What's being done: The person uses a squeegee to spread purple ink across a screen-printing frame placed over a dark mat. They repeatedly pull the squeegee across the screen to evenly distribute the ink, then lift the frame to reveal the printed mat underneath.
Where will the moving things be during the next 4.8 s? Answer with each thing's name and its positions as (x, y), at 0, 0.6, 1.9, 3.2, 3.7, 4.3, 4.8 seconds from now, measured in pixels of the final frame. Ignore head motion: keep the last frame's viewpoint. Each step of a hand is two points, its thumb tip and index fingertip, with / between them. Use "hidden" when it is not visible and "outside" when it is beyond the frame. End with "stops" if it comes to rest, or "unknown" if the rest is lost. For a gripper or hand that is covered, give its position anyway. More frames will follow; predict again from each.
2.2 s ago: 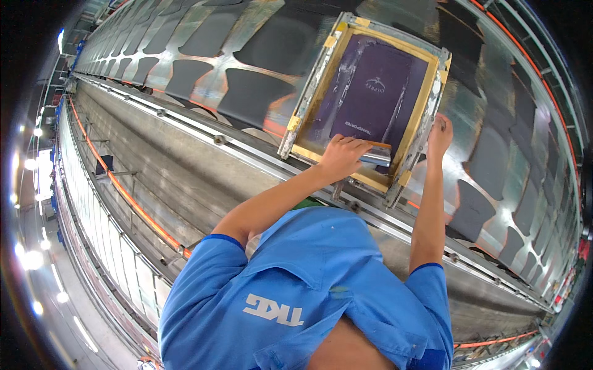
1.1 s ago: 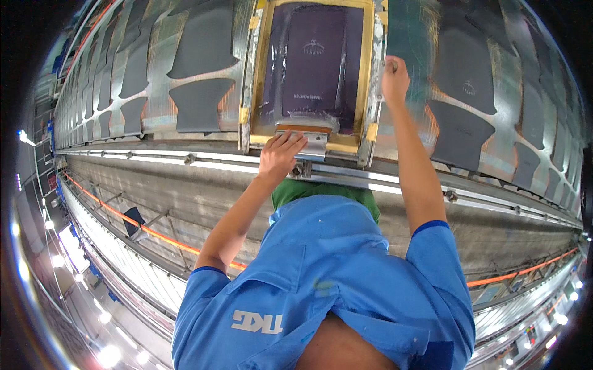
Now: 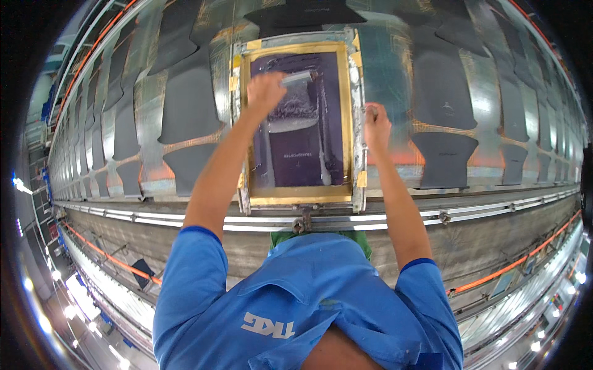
screen-printing frame with purple mesh: (297, 120) (298, 122) (299, 125) (334, 117) (339, 133) (336, 137) (346, 136)
metal squeegee with orange blade: (290, 81) (295, 171) (301, 193) (326, 182) (333, 75) (330, 79) (352, 188)
left hand: (280, 87)/(287, 78) (287, 174)/(296, 169) (295, 194)/(302, 187) (316, 195)/(328, 180) (317, 84)/(320, 77) (320, 86)/(324, 81) (346, 192)/(353, 185)
right hand: (371, 109)/(369, 106) (372, 106)/(370, 104) (373, 103)/(373, 98) (392, 106)/(391, 103) (404, 122)/(402, 121) (404, 128)/(402, 125) (415, 126)/(412, 122)

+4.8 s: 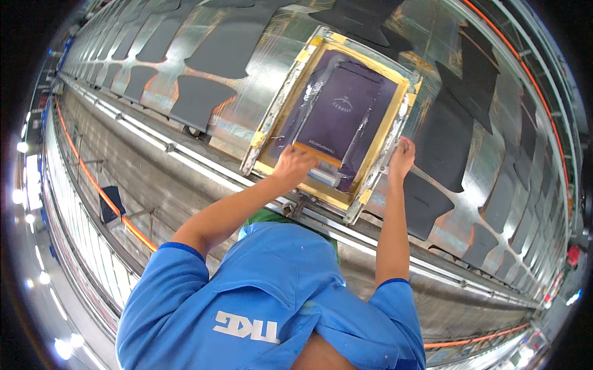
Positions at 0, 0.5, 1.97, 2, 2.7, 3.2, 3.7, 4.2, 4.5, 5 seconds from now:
screen-printing frame with purple mesh: (335, 120) (330, 121) (310, 101) (309, 103) (317, 102) (333, 106) (342, 107) (334, 109) stops
metal squeegee with orange blade: (315, 164) (351, 71) (284, 169) (285, 173) (280, 169) (342, 71) (338, 109) (340, 99) (309, 157) (360, 55)
left hand: (308, 164)/(318, 162) (340, 70)/(343, 68) (273, 178)/(287, 169) (272, 178)/(287, 169) (269, 178)/(285, 166) (332, 75)/(337, 70) (327, 103)/(340, 102) (329, 96)/(336, 95) (302, 154)/(313, 150) (353, 56)/(355, 47)
right hand: (402, 141)/(401, 138) (394, 142)/(393, 140) (387, 129)/(387, 125) (387, 129)/(387, 125) (387, 117)/(386, 114) (399, 130)/(398, 129) (408, 130)/(408, 129) (399, 129)/(399, 127) stops

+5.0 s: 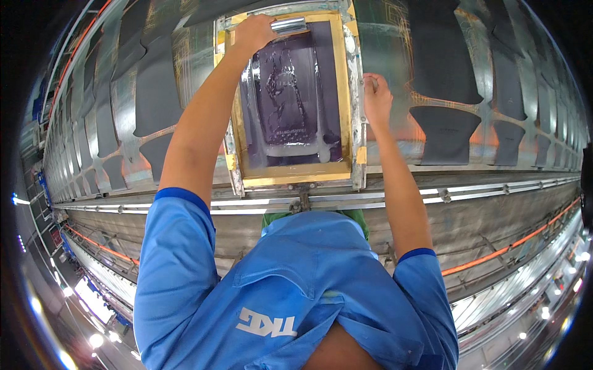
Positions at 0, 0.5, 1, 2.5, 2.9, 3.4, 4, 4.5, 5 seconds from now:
screen-printing frame with purple mesh: (290, 94) (309, 87) (322, 77) (286, 99) (285, 96) (283, 96) (286, 97) (284, 98) (288, 94)
metal squeegee with orange blade: (283, 27) (314, 138) (338, 134) (278, 81) (280, 80) (276, 34) (285, 157) (275, 32) (286, 113)
left hand: (276, 33)/(273, 22) (300, 145)/(310, 138) (333, 149)/(338, 132) (267, 90)/(271, 77) (268, 86)/(277, 77) (267, 41)/(266, 33) (276, 159)/(287, 151) (268, 38)/(267, 31) (276, 118)/(285, 111)
right hand: (369, 77)/(367, 75) (385, 71)/(385, 68) (401, 56)/(397, 53) (363, 81)/(362, 80) (365, 78)/(365, 76) (361, 80)/(361, 79) (363, 74)/(363, 71) (362, 81)/(361, 80) (365, 73)/(365, 70)

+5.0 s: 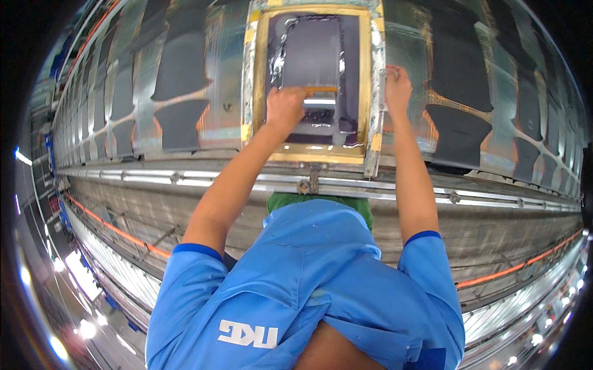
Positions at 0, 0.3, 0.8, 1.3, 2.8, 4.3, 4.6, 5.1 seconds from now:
screen-printing frame with purple mesh: (313, 80) (328, 79) (304, 70) (277, 66) (280, 80) (277, 83) (282, 90) (282, 100)
metal squeegee with orange blade: (309, 98) (324, 141) (326, 134) (257, 126) (276, 70) (277, 29) (282, 111) (270, 160)
left hand: (299, 102)/(309, 96) (316, 142)/(324, 134) (320, 147)/(329, 131) (250, 144)/(255, 125) (265, 71)/(274, 64) (269, 35)/(272, 31) (270, 114)/(280, 108) (268, 171)/(270, 157)
right hand: (391, 70)/(390, 67) (403, 64)/(401, 60) (384, 56)/(382, 53) (351, 55)/(350, 53) (356, 70)/(356, 69) (354, 73)/(354, 71) (356, 75)/(356, 73) (357, 78)/(357, 74)

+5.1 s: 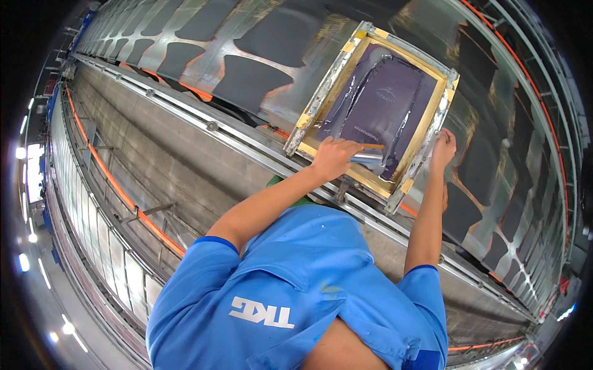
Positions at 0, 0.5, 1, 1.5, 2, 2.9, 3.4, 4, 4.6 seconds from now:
screen-printing frame with purple mesh: (374, 113) (353, 95) (386, 97) (432, 106) (439, 105) (472, 125) (479, 139) (472, 139) (443, 135)
metal squeegee with orange blade: (359, 153) (334, 152) (361, 156) (437, 99) (441, 97) (449, 148) (468, 84) (451, 161) (449, 188)
left hand: (349, 161)/(361, 150) (323, 160)/(340, 150) (347, 166)/(367, 155) (426, 105)/(439, 99) (433, 93)/(440, 94) (439, 145)/(449, 146) (465, 85)/(461, 75) (444, 158)/(453, 158) (439, 195)/(450, 187)
right hand: (443, 133)/(442, 130) (423, 120)/(422, 117) (449, 119)/(448, 116) (483, 140)/(481, 137) (485, 137)/(482, 135) (497, 150)/(495, 146) (500, 157)/(499, 153) (496, 159)/(494, 156) (488, 159)/(486, 155)

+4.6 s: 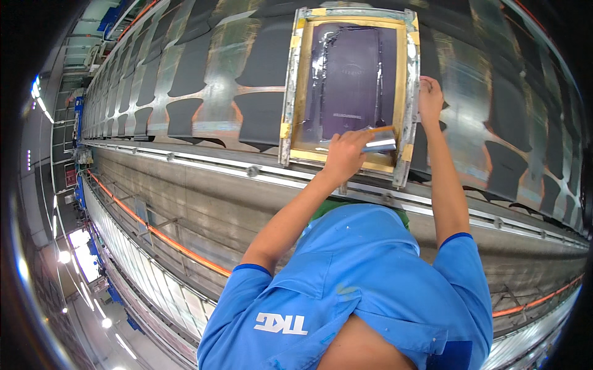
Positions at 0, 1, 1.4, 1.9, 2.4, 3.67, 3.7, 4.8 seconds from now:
screen-printing frame with purple mesh: (350, 88) (314, 88) (315, 89) (319, 83) (308, 91) (315, 92) (320, 91) (244, 87)
metal squeegee with orange blade: (371, 141) (299, 149) (309, 70) (311, 89) (311, 52) (312, 92) (318, 99) (242, 136)
left hand: (361, 154)/(371, 139) (291, 161)/(302, 147) (299, 78)/(304, 67) (302, 89)/(312, 83) (300, 55)/(306, 50) (302, 93)/(308, 89) (305, 101)/(311, 97) (233, 148)/(241, 134)
right hand: (425, 81)/(422, 78) (381, 77)/(380, 75) (382, 86)/(382, 85) (388, 80)/(387, 79) (379, 84)/(379, 83) (384, 84)/(383, 83) (387, 83)/(386, 82) (294, 74)/(294, 72)

